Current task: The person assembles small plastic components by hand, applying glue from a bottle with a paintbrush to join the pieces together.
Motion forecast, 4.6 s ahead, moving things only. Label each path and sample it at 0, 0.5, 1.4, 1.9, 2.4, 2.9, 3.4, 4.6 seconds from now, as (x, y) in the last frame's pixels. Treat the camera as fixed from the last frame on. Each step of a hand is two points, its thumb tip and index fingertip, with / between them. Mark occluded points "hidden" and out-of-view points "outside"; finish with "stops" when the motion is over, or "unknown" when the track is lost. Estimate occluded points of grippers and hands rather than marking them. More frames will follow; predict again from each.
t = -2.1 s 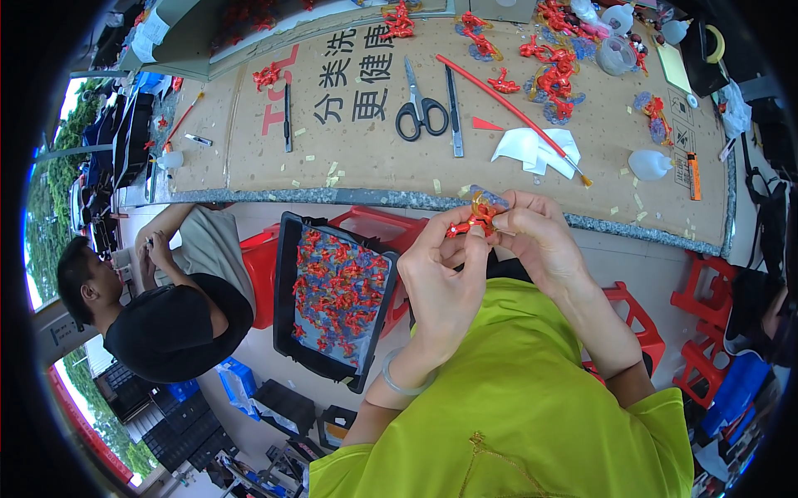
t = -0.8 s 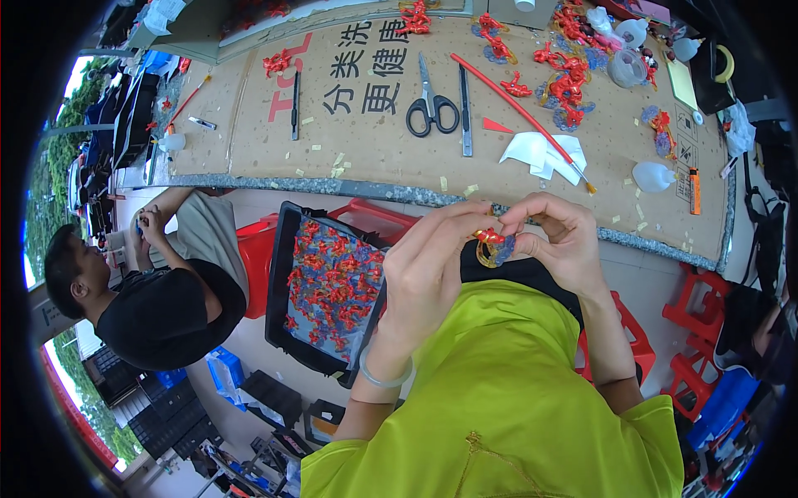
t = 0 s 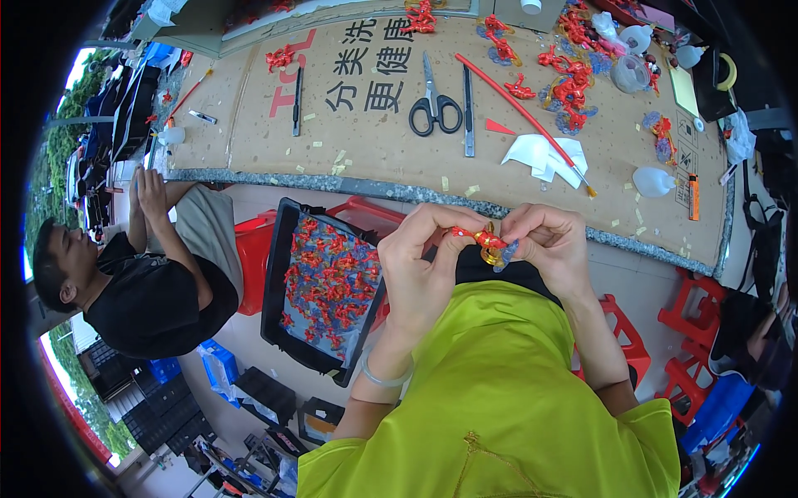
red figurine with amber swirl and blue base: (490, 244) (495, 238) (503, 242) (507, 250) (500, 250) (465, 247) hidden hidden
left hand: (470, 228)/(470, 223) (483, 226)/(478, 206) (467, 223)/(473, 218) (486, 240)/(491, 241) (484, 245)/(483, 243) (448, 254)/(444, 252) (321, 299)/(317, 303) outside
right hand: (511, 251)/(508, 237) (518, 240)/(508, 242) (518, 218)/(509, 212) (520, 222)/(509, 220) (512, 233)/(509, 226) (481, 244)/(465, 226) (486, 218)/(474, 205) (474, 224)/(466, 220)

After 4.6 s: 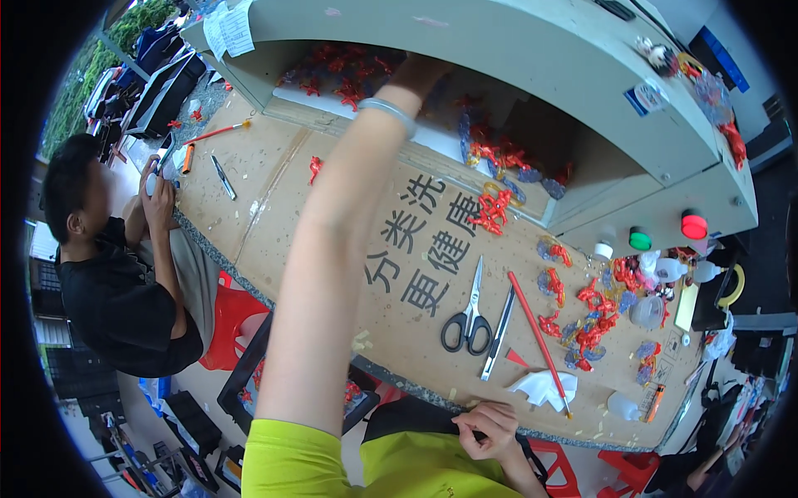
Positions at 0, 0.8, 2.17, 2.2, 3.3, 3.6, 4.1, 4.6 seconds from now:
red figurine with amber swirl and blue base: hidden (471, 372) (486, 446) (488, 446) (487, 449) (478, 444) (468, 447) (461, 475)
left hand: (451, 46)/(446, 30) (440, 363)/(469, 367) (485, 438)/(492, 425) (485, 438)/(491, 426) (484, 453)/(493, 434) (487, 450)/(487, 434) (472, 448)/(464, 434) (457, 470)/(459, 466)
right hand: (468, 423)/(463, 422) outside (489, 468)/(502, 443) (488, 468)/(502, 445) (509, 458)/(519, 454) (504, 453)/(505, 444) (482, 460)/(493, 454) (472, 477)/(482, 472)

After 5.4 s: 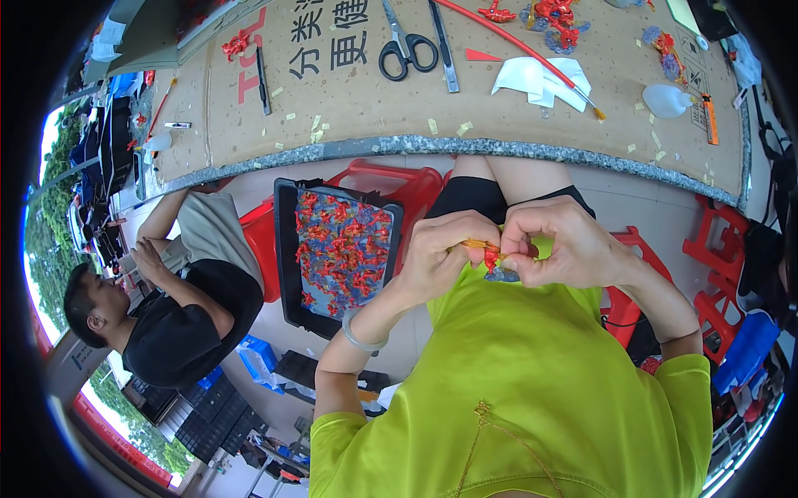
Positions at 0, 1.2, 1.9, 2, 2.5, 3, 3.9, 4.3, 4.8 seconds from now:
red figurine with amber swirl and blue base: (491, 258) (490, 310) (507, 355) (509, 354) (493, 247) (487, 202) (507, 200) (497, 200) (514, 202)
left hand: (476, 244)/(493, 239) (487, 304)/(492, 295) (499, 352)/(505, 350) (504, 356)/(506, 351) (502, 257)/(520, 232) (493, 215)/(475, 169) (491, 210)/(483, 182) (496, 210)/(476, 178) (503, 226)/(492, 219)
right hand: (513, 270)/(516, 258) (511, 313)/(523, 301) (532, 357)/(543, 352) (533, 356)/(543, 350) (538, 251)/(536, 240) (533, 196)/(535, 192) (507, 205)/(506, 212) (510, 199)/(523, 196) (525, 197)/(534, 211)

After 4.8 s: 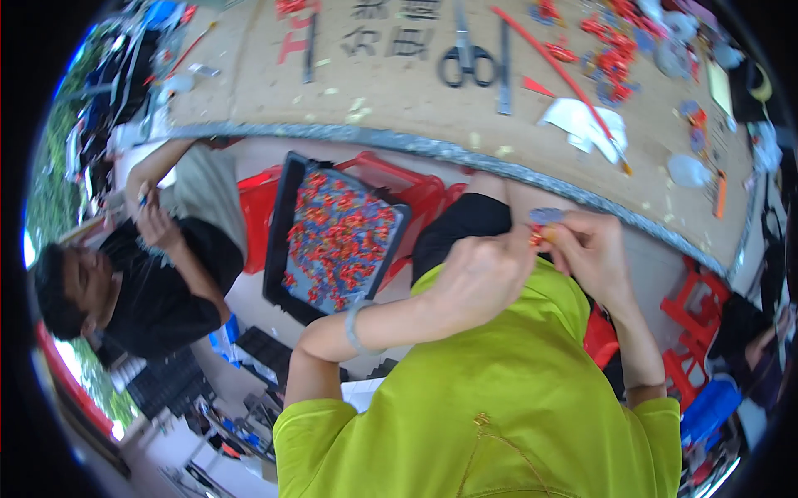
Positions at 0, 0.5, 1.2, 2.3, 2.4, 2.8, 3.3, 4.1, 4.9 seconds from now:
red figurine with amber swirl and blue base: (541, 232) (560, 232) (566, 244) (550, 235) (531, 237) (523, 234) (525, 241) (528, 249) (528, 252)
left hand: (526, 251)/(518, 243) (536, 258)/(525, 247) (552, 272)/(531, 261) (539, 256)/(526, 247) (527, 253)/(518, 243) (527, 253)/(520, 256) (530, 260)/(515, 248) (524, 255)/(526, 264) (529, 247)/(531, 276)
right hand: (553, 230)/(556, 244) (569, 222)/(566, 240) (573, 241)/(582, 248) (551, 234)/(554, 231) (538, 236)/(544, 229) (533, 239)/(531, 243) (528, 252)/(537, 257) (536, 238)/(539, 269) (563, 248)/(548, 237)

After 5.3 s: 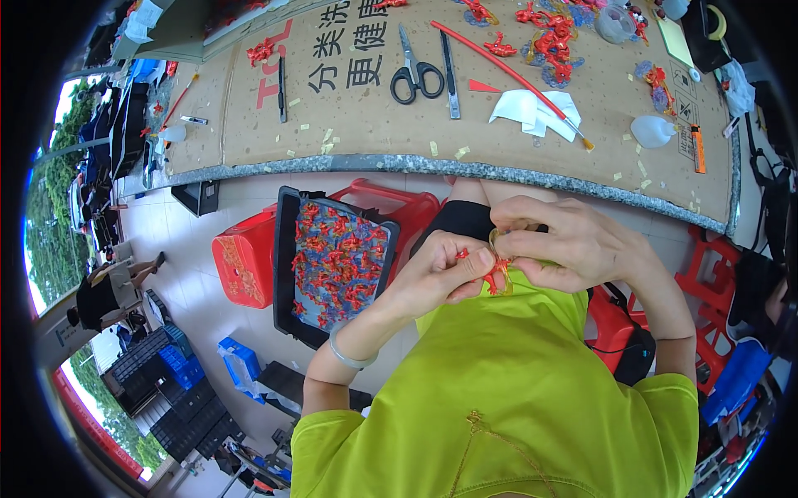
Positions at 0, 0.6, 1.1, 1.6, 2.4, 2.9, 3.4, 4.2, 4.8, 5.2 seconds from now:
red figurine with amber swirl and blue base: (496, 265) (500, 276) (497, 240) (498, 236) (520, 188) (516, 198) (492, 212) (458, 184) (464, 189) (466, 190)
white plastic glue bottle: (651, 131) (651, 131) (651, 131) (651, 131) (655, 138) (580, 180) (546, 197) (547, 182) (571, 207) (552, 213)
left hand: (493, 253)/(498, 288) (498, 275)/(494, 300) (494, 249)/(508, 254) (485, 228)/(507, 257) (509, 187)/(535, 212) (519, 212)/(508, 203) (495, 217)/(499, 206) (463, 208)/(455, 167) (465, 211)/(461, 165) (467, 213)/(465, 171)
right hand: (523, 263)/(510, 248) (528, 280)/(529, 266) (520, 222)/(501, 203) (513, 210)/(492, 195) (654, 142)/(660, 126) (553, 187)/(564, 149) (515, 241)/(504, 202) (539, 208)/(547, 152) (557, 223)/(571, 190) (537, 224)/(552, 194)

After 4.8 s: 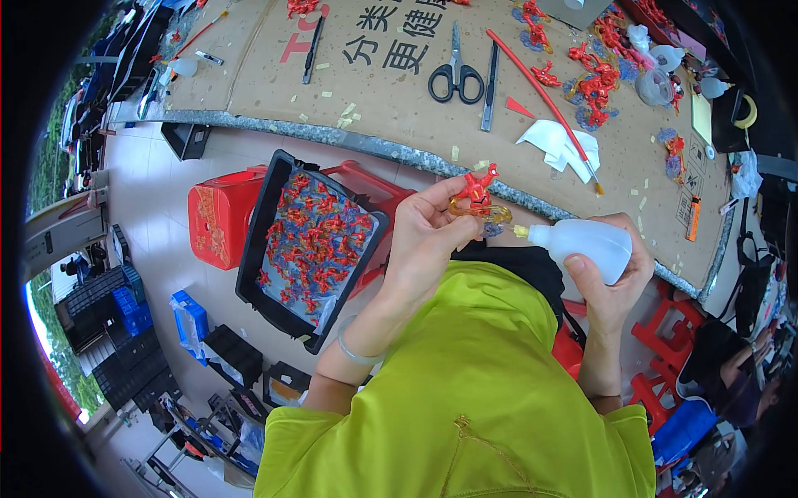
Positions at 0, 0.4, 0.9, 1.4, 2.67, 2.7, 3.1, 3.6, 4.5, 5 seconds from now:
red figurine with amber swirl and blue base: (480, 202) (482, 203) (482, 206) (483, 207) (489, 196) (490, 197) (489, 196) (503, 215) stops
white plastic glue bottle: (586, 248) (569, 249) (562, 250) (560, 251) (668, 197) (665, 197) (653, 190) stops
left hand: (477, 224)/(483, 177) (479, 227)/(485, 185) (478, 229)/(486, 183) (476, 233)/(489, 189) (470, 199)/(490, 180) (471, 196)/(490, 179) (475, 197)/(492, 182) (494, 217)/(504, 203) (497, 222)/(501, 202) (498, 223)/(501, 202)
right hand: (568, 259)/(586, 231) (549, 255)/(570, 231) (539, 254)/(562, 231) (535, 255)/(563, 232) (659, 203)/(665, 178) (655, 198)/(663, 176) (645, 194)/(665, 178) (536, 246)/(536, 225) (537, 226)/(534, 209) (534, 230)/(530, 215)

